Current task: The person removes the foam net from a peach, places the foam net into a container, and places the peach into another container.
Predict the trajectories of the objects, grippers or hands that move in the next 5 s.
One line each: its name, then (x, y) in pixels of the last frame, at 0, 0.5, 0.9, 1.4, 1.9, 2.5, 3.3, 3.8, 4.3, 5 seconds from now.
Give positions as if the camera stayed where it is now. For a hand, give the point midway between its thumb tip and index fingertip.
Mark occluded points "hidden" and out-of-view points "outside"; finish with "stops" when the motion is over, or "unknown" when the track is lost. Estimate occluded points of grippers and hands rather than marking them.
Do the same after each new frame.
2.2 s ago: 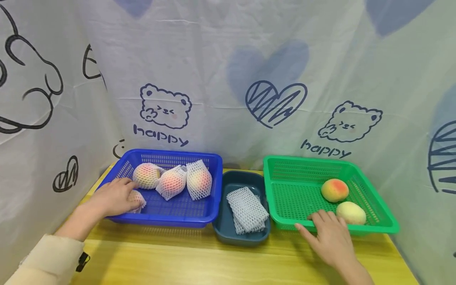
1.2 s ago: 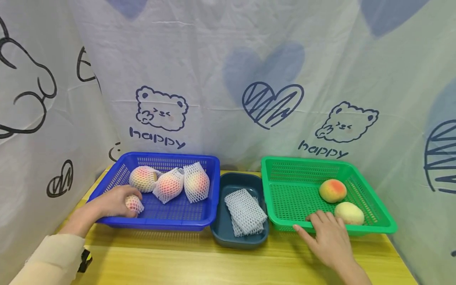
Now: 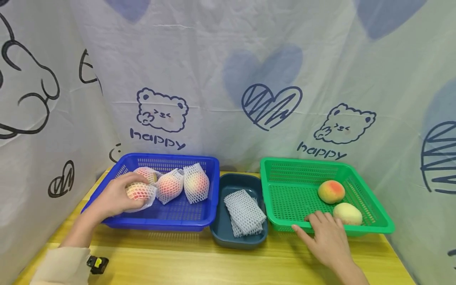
yellow-red peach: (138, 194) (153, 192) (175, 205) (201, 234) (222, 264) (227, 278) (227, 279) (223, 273) (214, 256) (214, 256)
white foam net: (141, 196) (157, 193) (179, 206) (205, 235) (224, 266) (229, 278) (229, 279) (226, 273) (213, 256) (213, 256)
left hand: (151, 190) (166, 189) (187, 202) (210, 231) (227, 260) (236, 276) (236, 273) (234, 266) (212, 227) (159, 207)

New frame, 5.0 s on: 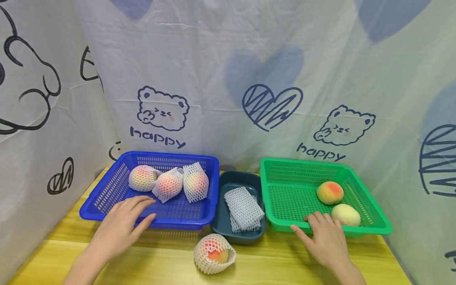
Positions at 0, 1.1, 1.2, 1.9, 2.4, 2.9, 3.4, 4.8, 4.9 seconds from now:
white foam net: (212, 255) (212, 255) (212, 255) (212, 255) (212, 255) (212, 255) (212, 255) (206, 262) (206, 262)
left hand: (159, 206) (153, 219) stops
right hand: (292, 221) (292, 220) (292, 219) (278, 210) (255, 218) (229, 234) (210, 246) (201, 257) (202, 257)

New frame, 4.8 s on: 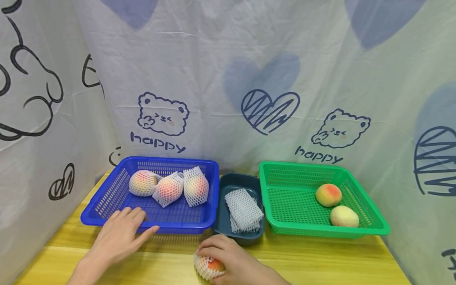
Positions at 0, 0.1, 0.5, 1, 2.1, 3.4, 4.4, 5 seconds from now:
yellow-red peach: (212, 264) (212, 264) (212, 266) (212, 266) (227, 232) (239, 206) (234, 205) (225, 199)
white foam net: (207, 265) (207, 265) (208, 268) (207, 268) (223, 232) (237, 206) (234, 206) (227, 200)
left hand: (154, 223) (154, 223) (154, 223) (154, 223) (156, 219) (219, 199) (231, 205) (223, 200)
right hand: (203, 260) (203, 260) (203, 263) (203, 261) (224, 225) (241, 194) (241, 192) (250, 195)

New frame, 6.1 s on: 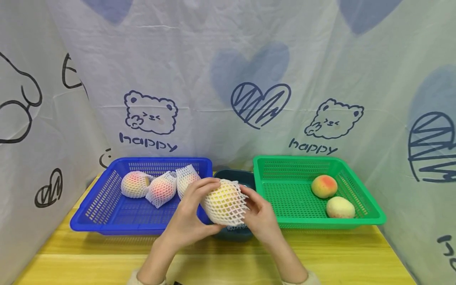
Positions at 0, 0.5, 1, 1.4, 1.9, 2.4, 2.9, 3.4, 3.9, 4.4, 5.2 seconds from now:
yellow-red peach: (224, 203) (231, 206) (233, 205) (234, 205) (237, 201) (243, 196) (248, 195) (263, 188) (299, 183) (328, 190) (320, 203)
white foam net: (226, 203) (232, 207) (233, 206) (233, 206) (229, 202) (226, 198) (222, 196) (218, 197) (232, 202) (246, 196) (242, 202)
left hand: (220, 202) (226, 207) (227, 206) (225, 205) (220, 203) (213, 198) (209, 196) (208, 194) (221, 197) (230, 194) (231, 201)
right hand: (234, 195) (233, 197) (236, 194) (239, 193) (241, 192) (246, 189) (249, 186) (263, 180) (296, 175) (321, 179) (311, 195)

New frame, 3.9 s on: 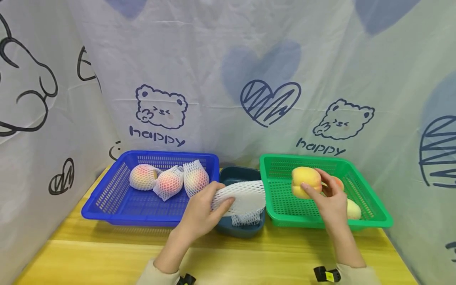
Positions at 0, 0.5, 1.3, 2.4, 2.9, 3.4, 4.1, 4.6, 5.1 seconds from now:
yellow-red peach: (306, 183) (335, 191) (326, 204) (318, 210) stops
white foam net: (241, 198) (254, 193) (249, 199) (247, 201) (248, 197) (244, 200) stops
left hand: (229, 193) (237, 191) (237, 198) (239, 204) (240, 196) (244, 186) (199, 169) (169, 157) (155, 161)
right hand: (303, 175) (329, 180) (317, 195) (311, 198) (314, 193) (308, 197) (300, 216) stops

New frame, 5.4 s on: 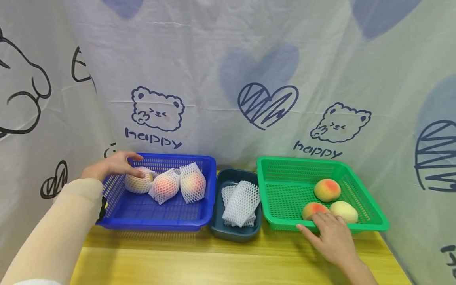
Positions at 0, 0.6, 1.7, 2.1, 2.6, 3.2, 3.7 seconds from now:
peach wrapped in foam net: (139, 180) (139, 180) (140, 180) (142, 175) (140, 164) (143, 153) (157, 178)
left hand: (147, 167) (148, 172) (151, 171) (151, 166) (148, 153) (154, 141) (172, 163)

